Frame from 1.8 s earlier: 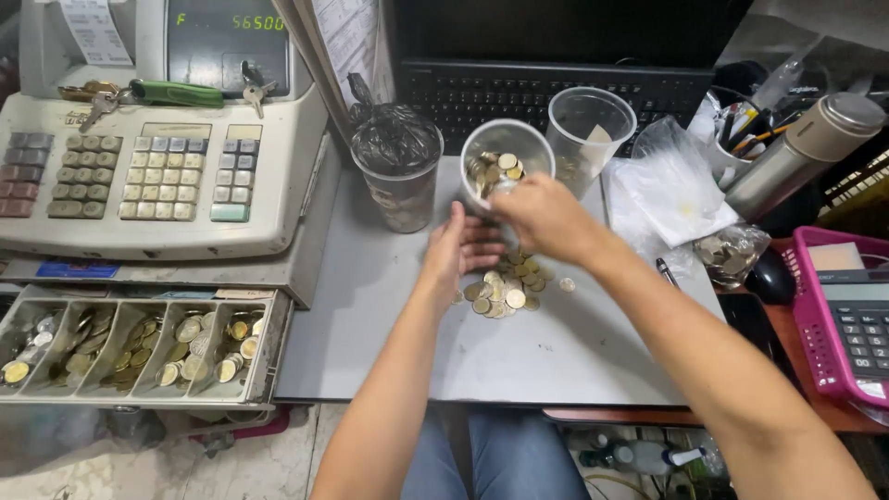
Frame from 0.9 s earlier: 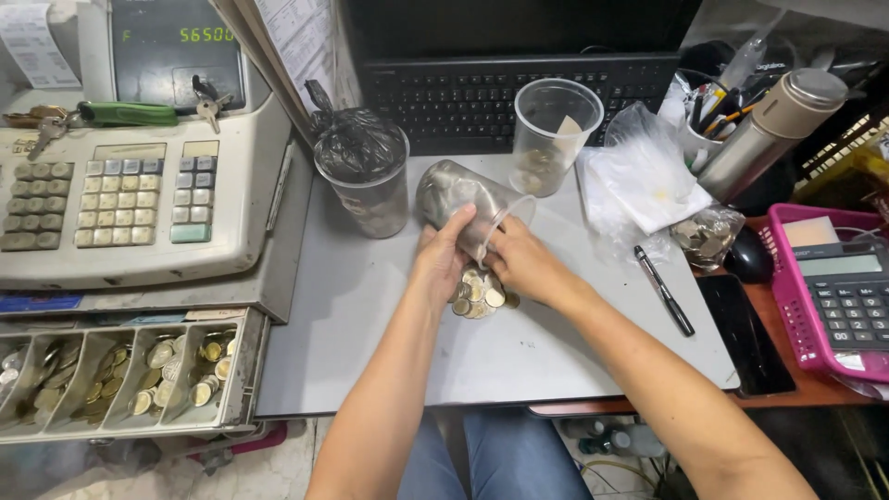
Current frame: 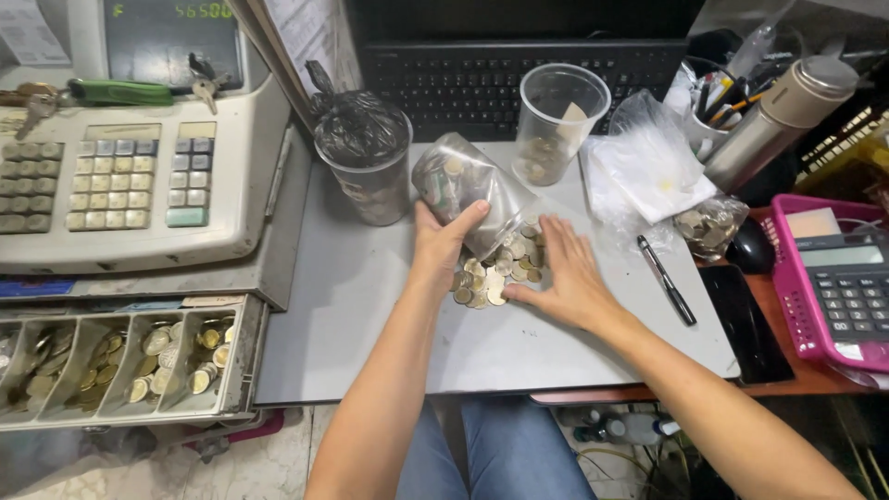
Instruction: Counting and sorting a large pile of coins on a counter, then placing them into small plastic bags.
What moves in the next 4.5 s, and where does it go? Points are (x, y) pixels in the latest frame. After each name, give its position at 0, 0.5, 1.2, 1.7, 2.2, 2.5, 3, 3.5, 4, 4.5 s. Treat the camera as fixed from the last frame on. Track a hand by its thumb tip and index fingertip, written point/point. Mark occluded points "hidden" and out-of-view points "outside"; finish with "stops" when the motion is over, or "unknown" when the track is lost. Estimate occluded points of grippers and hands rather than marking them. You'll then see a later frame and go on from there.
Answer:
clear plastic cup: (467, 192) (469, 188) (463, 174) (456, 173) (522, 100) (466, 126) (462, 120) stops
green and red printed plastic bag: hidden hidden hidden hidden (455, 214) (455, 220) (434, 205) (412, 200) (396, 197) (399, 197)
small clear bag of coins: hidden hidden hidden hidden (486, 211) (486, 211) (470, 217) (484, 219) (501, 222) (522, 225)
pile of loose coins: (499, 269) (478, 287) (488, 271) (487, 271) (491, 268) (491, 268) (491, 268) (491, 273) stops
left hand: (495, 202)/(440, 189) (492, 214)/(424, 169) (491, 210)/(414, 150) (491, 216)/(392, 155) (495, 211)/(444, 166) (467, 237)/(452, 194) (443, 217)/(438, 180) (424, 205)/(422, 169) (414, 195)/(403, 164) (420, 197)/(410, 165)
right hand: (497, 294)/(539, 217) (459, 255)/(489, 204) (491, 257)/(515, 205) (490, 254)/(512, 210) (561, 145)/(566, 134) (479, 151)/(468, 144) (469, 221)/(463, 205) (437, 223)/(437, 201) (428, 220)/(424, 200) (443, 245)/(444, 243)

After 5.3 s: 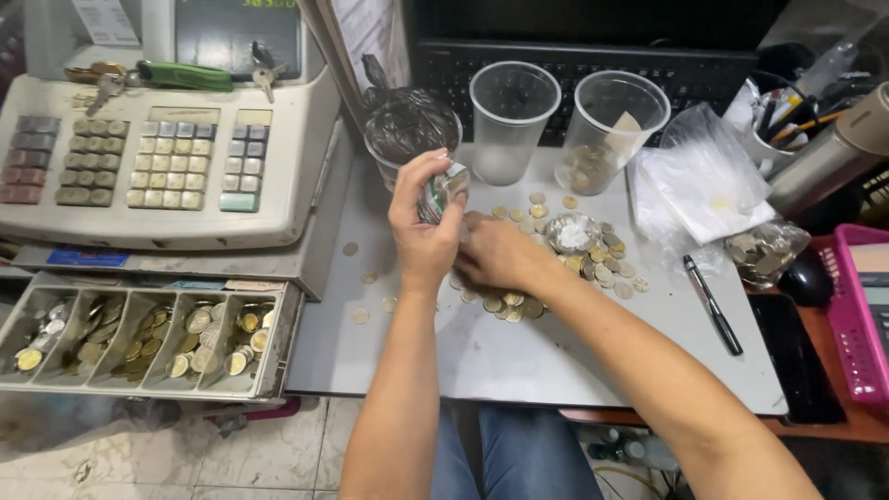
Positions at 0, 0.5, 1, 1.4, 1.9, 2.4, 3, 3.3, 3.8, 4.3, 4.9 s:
green and red printed plastic bag: (442, 192) (418, 190) (425, 190) (483, 207) (469, 186) (477, 191) stops
small clear bag of coins: (571, 232) (571, 232) (571, 232) (591, 223) (614, 213) (604, 230) (579, 229) (566, 222) (618, 203) (630, 203) (630, 203)
pile of loose coins: (546, 274) (542, 260) (542, 260) (530, 270) (577, 275) (577, 275) (577, 275) (577, 275) (573, 272) (562, 279) (539, 278)
left hand: (458, 192)/(447, 161) (435, 188)/(414, 160) (443, 189)/(428, 160) (486, 215)/(502, 179) (502, 202)/(510, 179) (560, 224)/(556, 208) (573, 235)/(568, 217) (558, 236)/(553, 200) (540, 242)/(536, 201) (558, 234)/(553, 206) (500, 309)/(450, 261)
right hand: (450, 261)/(461, 253) (381, 271)/(393, 265) (409, 318)/(430, 311) (541, 255)/(541, 222) (584, 222)/(591, 193) (604, 197)/(571, 205) (562, 255)/(566, 193) (570, 243)/(571, 203) (598, 213)/(614, 189) (568, 237)/(560, 217) (589, 314)/(579, 272)

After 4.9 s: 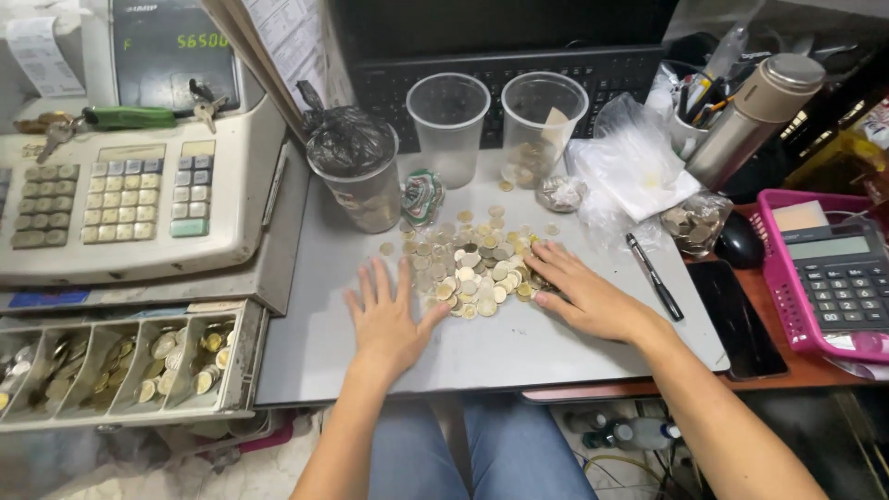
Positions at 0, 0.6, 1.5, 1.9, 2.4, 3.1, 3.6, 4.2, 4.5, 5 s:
green and red printed plastic bag: (421, 197) (425, 191) (454, 194) (477, 214) (465, 233) (462, 219) (481, 235) (458, 232) (452, 236) (465, 235)
left hand: (450, 303)/(403, 264) (442, 219)/(419, 187) (437, 199)/(425, 187) (456, 196)/(457, 175) (470, 215)/(464, 214) (482, 218)/(465, 212) (477, 223)/(476, 222) (458, 213)/(457, 219) (452, 213)/(451, 221) (463, 224)/(462, 224)
right hand: (534, 298)/(524, 260) (455, 212)/(449, 183) (480, 188)/(478, 171) (481, 175)/(474, 172) (463, 187)/(457, 185) (467, 187)/(462, 181) (473, 195)/(475, 185) (459, 208)/(453, 208) (451, 207)/(458, 211) (471, 184)/(469, 190)

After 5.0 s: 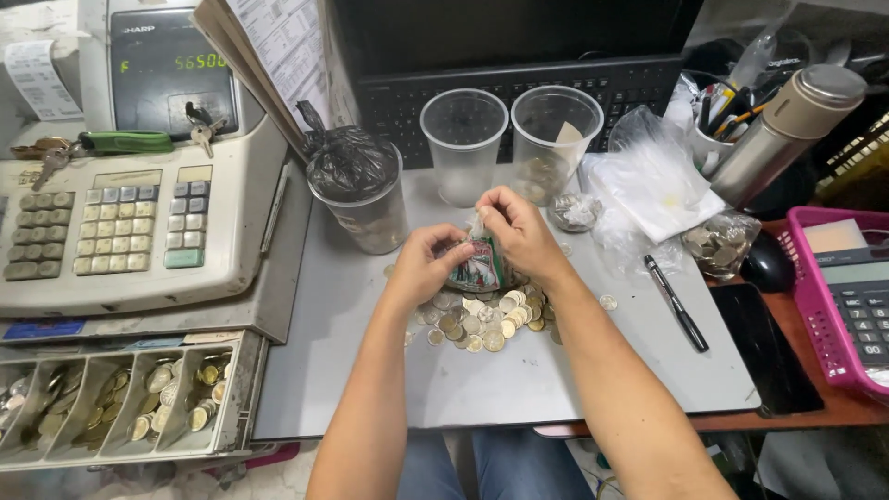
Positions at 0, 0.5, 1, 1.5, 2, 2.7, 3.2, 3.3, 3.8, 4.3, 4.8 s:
green and red printed plastic bag: (476, 261) (479, 258) (461, 217) (501, 212) (513, 224) (500, 258) (497, 229) (498, 225) (542, 150) (620, 160) (707, 166)
left hand: (474, 247)/(473, 248) (471, 238)/(469, 237) (433, 202)/(424, 204) (484, 241)/(466, 218) (469, 254)/(469, 247) (484, 240)/(482, 228) (467, 220)/(466, 211) (468, 219)/(464, 211) (410, 253)/(415, 244) (472, 347)/(413, 291) (470, 294)/(438, 250)
right hand: (482, 207)/(479, 213) (542, 174)/(537, 175) (480, 238)/(472, 195) (507, 188)/(508, 175) (504, 195)/(520, 209) (487, 243)/(489, 217) (531, 202)/(533, 196) (532, 194)/(533, 190) (601, 148)/(607, 153) (670, 175)/(680, 192) (739, 200)/(746, 210)

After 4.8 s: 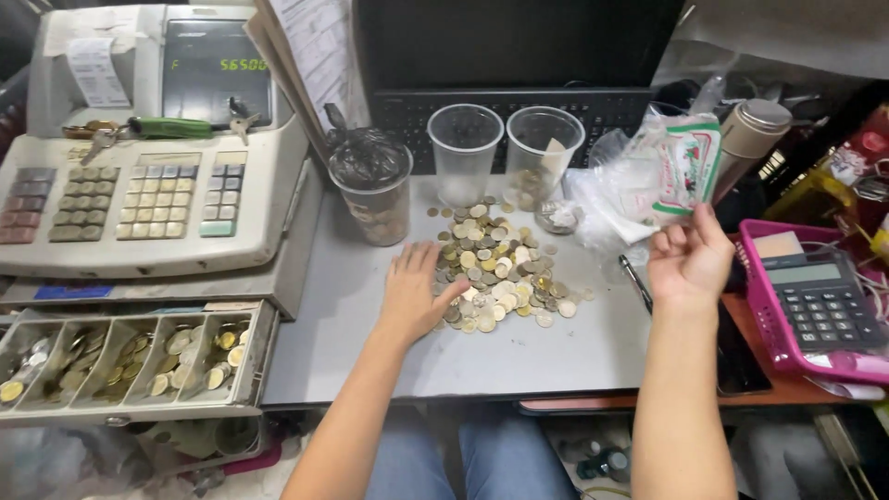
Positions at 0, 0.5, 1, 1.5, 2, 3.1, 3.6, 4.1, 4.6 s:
green and red printed plastic bag: (667, 169) (621, 176) stops
small clear bag of coins: (558, 217) (558, 217) (558, 217) (558, 217) (558, 217) (558, 217) (553, 218) (483, 246) (454, 241)
pile of loose coins: (497, 271) (497, 272) (485, 277) (482, 281) (494, 276) (485, 280) (476, 275) (484, 295) (484, 295)
left hand: (466, 281)/(437, 244) (464, 276)/(436, 247) (460, 277)/(436, 249) (467, 280)/(438, 250) (453, 286)/(434, 282) (489, 309)/(456, 250) (607, 359)/(586, 295) (446, 217)/(494, 222) (433, 223)/(451, 214)
right hand: (696, 206)/(702, 214) (650, 211)/(708, 192) (474, 218)/(476, 203) (460, 241)/(464, 218) (830, 214)/(748, 243) (501, 267)/(495, 232) (544, 232)/(539, 208) (484, 262)/(476, 224) (466, 243)/(464, 238)

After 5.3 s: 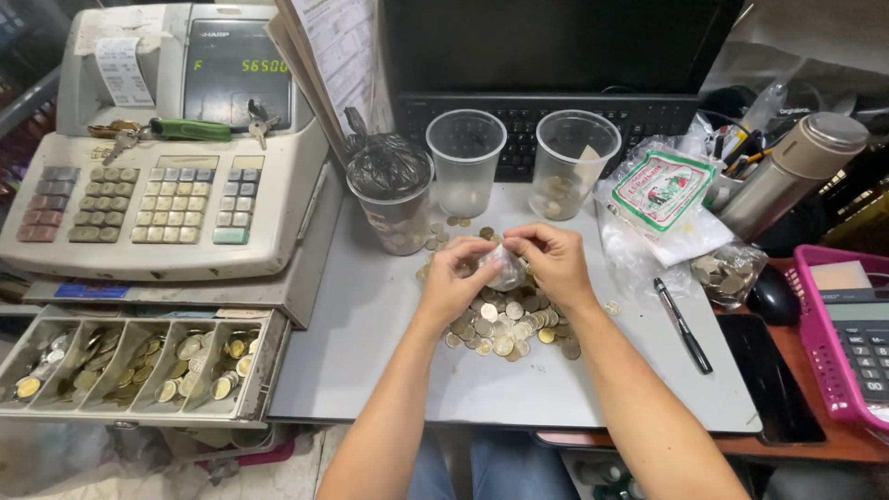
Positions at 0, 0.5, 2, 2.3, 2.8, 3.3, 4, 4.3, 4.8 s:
small clear bag of coins: (501, 267) (490, 272) (483, 284) (483, 282) (489, 282) stops
left hand: (504, 264)/(494, 244) (495, 261)/(492, 257) (475, 266)/(477, 270) (475, 263)/(479, 265) (484, 269)/(479, 276) (484, 265)/(479, 272) (483, 263)/(484, 266) (481, 271)/(482, 273) (487, 273)/(487, 272)
right hand: (506, 235)/(504, 233) (507, 233)/(507, 225) (484, 264)/(489, 265) (488, 258)/(487, 259) (494, 265)/(491, 263) (494, 259)/(503, 261) (491, 262)/(494, 261) (490, 267)/(491, 268) (494, 266)/(504, 271)

